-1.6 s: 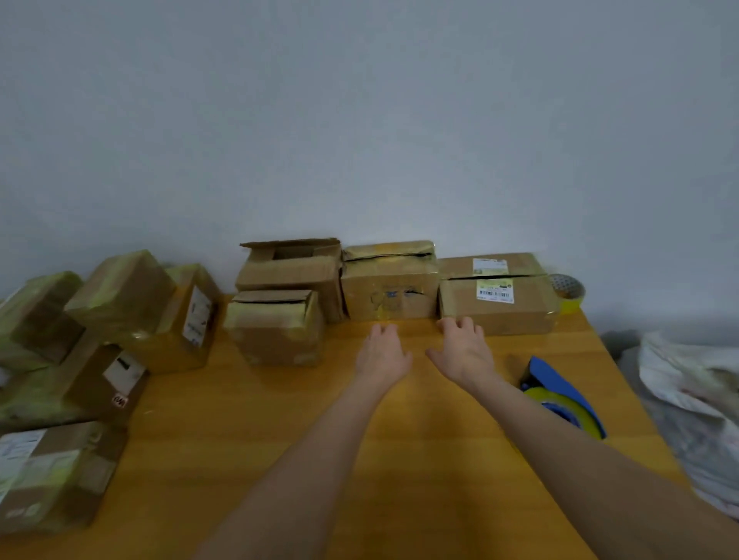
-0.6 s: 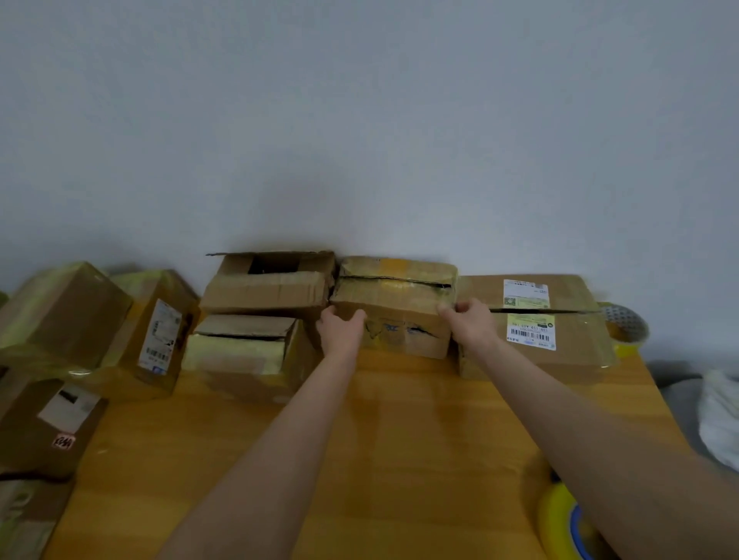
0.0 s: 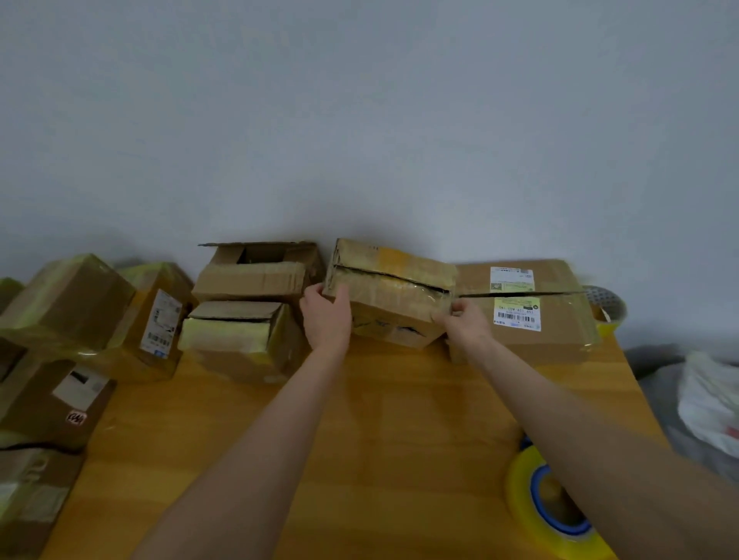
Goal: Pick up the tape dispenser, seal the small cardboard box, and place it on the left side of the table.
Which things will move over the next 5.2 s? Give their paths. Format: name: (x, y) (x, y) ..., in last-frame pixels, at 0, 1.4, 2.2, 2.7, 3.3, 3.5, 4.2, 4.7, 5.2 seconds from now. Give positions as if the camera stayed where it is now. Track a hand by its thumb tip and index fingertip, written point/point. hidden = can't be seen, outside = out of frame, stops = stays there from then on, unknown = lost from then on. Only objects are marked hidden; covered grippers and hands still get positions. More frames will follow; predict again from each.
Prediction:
medium cardboard box with yellowish tape: (389, 293) (441, 525) (447, 529) (448, 522) outside stops
blue tape dispenser with yellow tape roll: (552, 494) (552, 494) (570, 485) (595, 491) (498, 479) (483, 497) (506, 490) (481, 479) (540, 509)
left hand: (340, 282)/(321, 281) (379, 451)/(334, 426) (443, 547)/(420, 448) (430, 544)/(410, 452) (372, 402)/(409, 425) (390, 420)/(404, 425) (377, 425)/(383, 427) (378, 436)/(379, 435) (290, 452)/(292, 464)
right hand: (432, 309)/(443, 307) (494, 457)/(531, 490) (577, 474)/(601, 450) (577, 483)/(595, 455) (505, 513)/(483, 428) (500, 533)/(469, 445) (504, 525)/(476, 423) (482, 512)/(461, 420) (544, 538)/(493, 430)

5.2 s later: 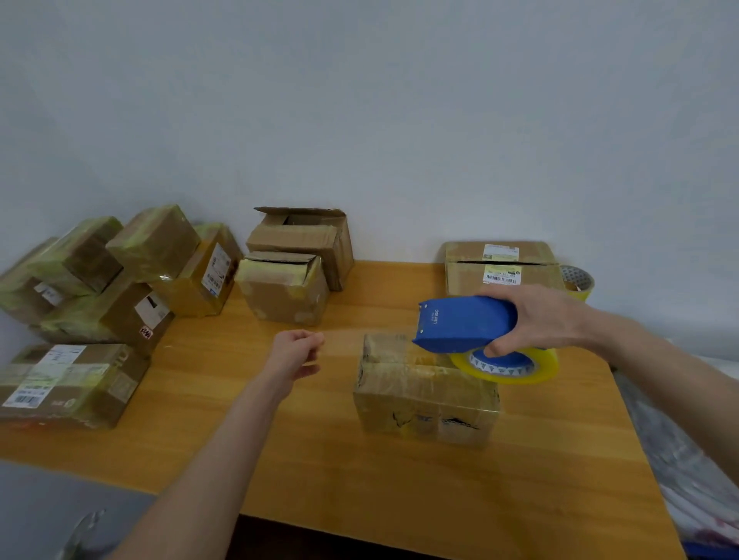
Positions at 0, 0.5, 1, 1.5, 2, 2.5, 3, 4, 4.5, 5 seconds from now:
medium cardboard box with yellowish tape: (426, 391) (426, 391) (432, 392) (422, 385) (416, 377) (384, 372) (390, 370) (387, 366) (391, 357) (422, 348)
blue tape dispenser with yellow tape roll: (487, 338) (477, 345) (472, 349) (509, 349) (528, 370) (509, 378) (515, 401) (511, 399) (522, 385) (505, 352)
left hand: (322, 337)/(323, 345) (348, 364)/(348, 373) (419, 411)/(405, 345) (390, 394)/(387, 341) (436, 405)/(431, 350) (425, 399)/(423, 347) (440, 409)/(427, 343) (451, 407)/(451, 353) (443, 409)/(435, 346) (408, 393)/(429, 359)
right hand: (487, 351)/(464, 305) (458, 359)/(449, 312) (444, 361)/(439, 314) (495, 356)/(480, 320) (514, 385)/(505, 346) (504, 396)/(486, 349) (517, 419)/(498, 369) (506, 414)/(483, 379) (502, 378)/(502, 357) (498, 357)/(505, 327)

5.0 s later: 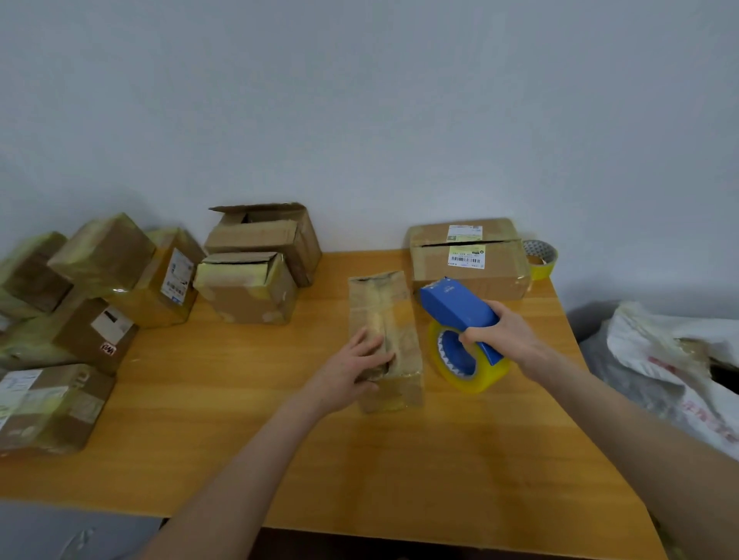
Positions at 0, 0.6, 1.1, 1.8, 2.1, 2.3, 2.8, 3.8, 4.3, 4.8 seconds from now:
blue tape dispenser with yellow tape roll: (464, 335) (460, 300) (442, 319) (445, 336) (449, 336) (450, 339) (450, 355) stops
left hand: (375, 385)/(394, 349) (376, 285)/(385, 297) (372, 291)/(396, 316) (382, 328)/(390, 329) (394, 330)/(398, 336) (388, 332)/(389, 332) (371, 346)/(370, 351) (384, 339)/(387, 344) (380, 336)/(384, 341) (372, 341)/(376, 347)
right hand: (459, 340)/(466, 309) (469, 315)/(453, 276) (457, 337)/(433, 294) (456, 349)/(433, 307) (459, 349)/(436, 308) (458, 351)/(435, 309) (463, 372)/(434, 328) (463, 373)/(431, 327) (459, 374)/(433, 327) (461, 377)/(437, 329)

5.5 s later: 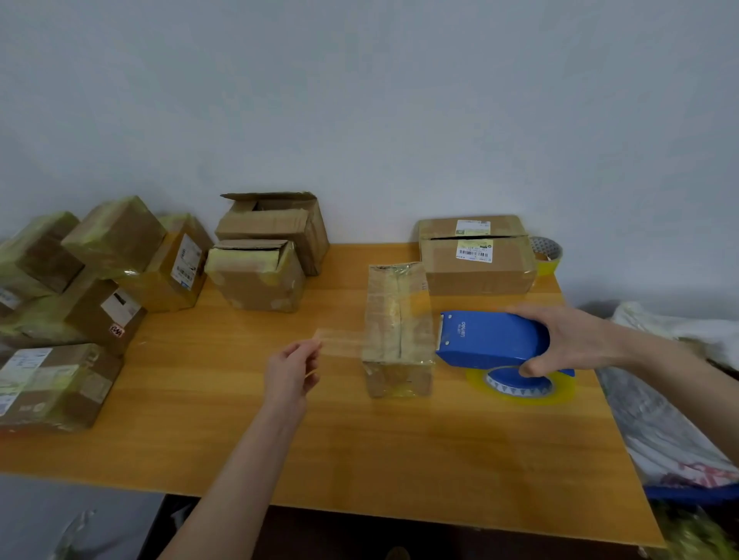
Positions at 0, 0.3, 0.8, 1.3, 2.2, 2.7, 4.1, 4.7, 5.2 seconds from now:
blue tape dispenser with yellow tape roll: (506, 354) (507, 359) (474, 366) (493, 369) (503, 373) (483, 363) (501, 363) stops
left hand: (322, 342)/(326, 347) (333, 356)/(337, 360) (338, 360)/(338, 362) (390, 383)/(411, 340) (401, 390)/(415, 342) (391, 349)/(374, 309) (360, 341)/(352, 330) (370, 367)/(359, 349) (397, 357)/(364, 322)
right hand: (516, 371)/(492, 332) (520, 378)/(496, 336) (486, 393)/(468, 353) (495, 395)/(479, 354) (481, 382)/(483, 362) (486, 343)/(488, 358) (415, 338)/(431, 327) (412, 360)/(415, 332) (394, 360)/(420, 343)

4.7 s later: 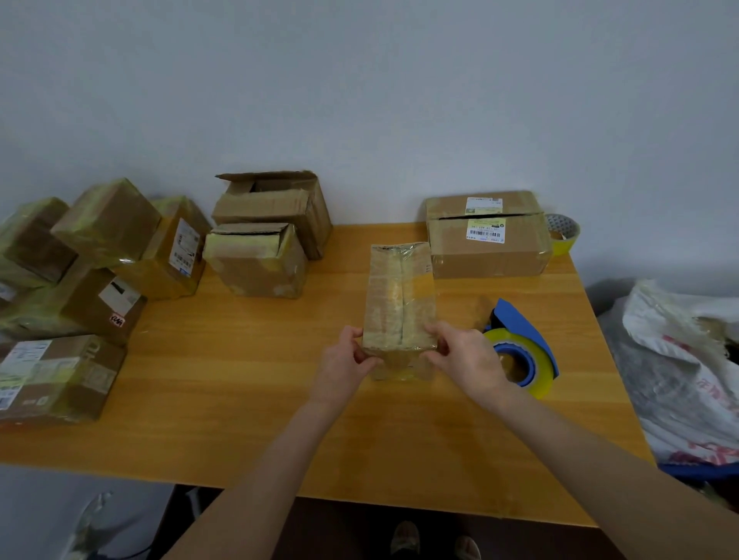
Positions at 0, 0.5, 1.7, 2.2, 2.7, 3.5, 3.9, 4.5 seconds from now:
medium cardboard box with yellowish tape: (401, 309) (403, 306) (391, 327) (410, 314) (403, 311) (399, 318) stops
blue tape dispenser with yellow tape roll: (518, 351) (518, 351) (518, 351) (512, 356) (510, 346) (496, 309) (478, 324) (519, 348)
left hand: (379, 355)/(367, 338) (407, 346)/(371, 309) (376, 319)/(338, 291) (445, 368)/(445, 319) (412, 365)/(433, 316) (424, 282)/(429, 307) (397, 308)/(403, 315) (338, 338)/(345, 347)
right hand: (422, 348)/(425, 319) (404, 349)/(431, 331) (420, 311)/(429, 317) (512, 350)/(543, 339) (506, 344)/(524, 316) (505, 337)/(494, 286) (477, 345)/(458, 289) (525, 363)/(501, 318)

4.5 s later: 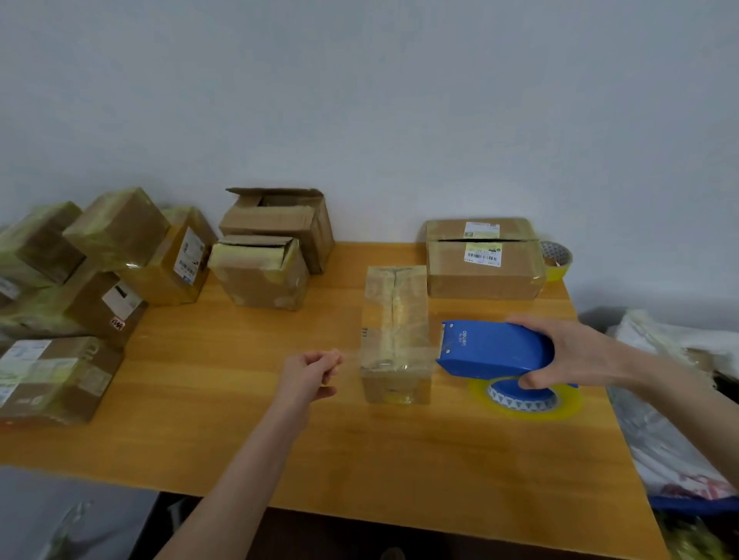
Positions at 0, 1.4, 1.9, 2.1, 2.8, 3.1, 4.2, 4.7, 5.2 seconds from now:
medium cardboard box with yellowish tape: (396, 331) (401, 324) (399, 325) (400, 327) (400, 327) (411, 324) stops
blue tape dispenser with yellow tape roll: (510, 367) (516, 383) (492, 375) (499, 378) (494, 378) (516, 373) stops
left hand: (337, 351)/(343, 360) (409, 388)/(423, 344) (408, 393)/(423, 345) (409, 393)/(426, 346) (374, 346)/(349, 332) (419, 348)/(397, 344) (394, 373)/(391, 356) (404, 366)/(384, 350) (398, 366)/(375, 341)
right hand: (516, 382)/(494, 338) (517, 405)/(502, 361) (485, 393)/(475, 364) (480, 387)/(481, 365) (502, 350)/(510, 369) (415, 346)/(447, 337) (441, 366)/(448, 330) (429, 361)/(447, 341) (442, 360)/(452, 346)

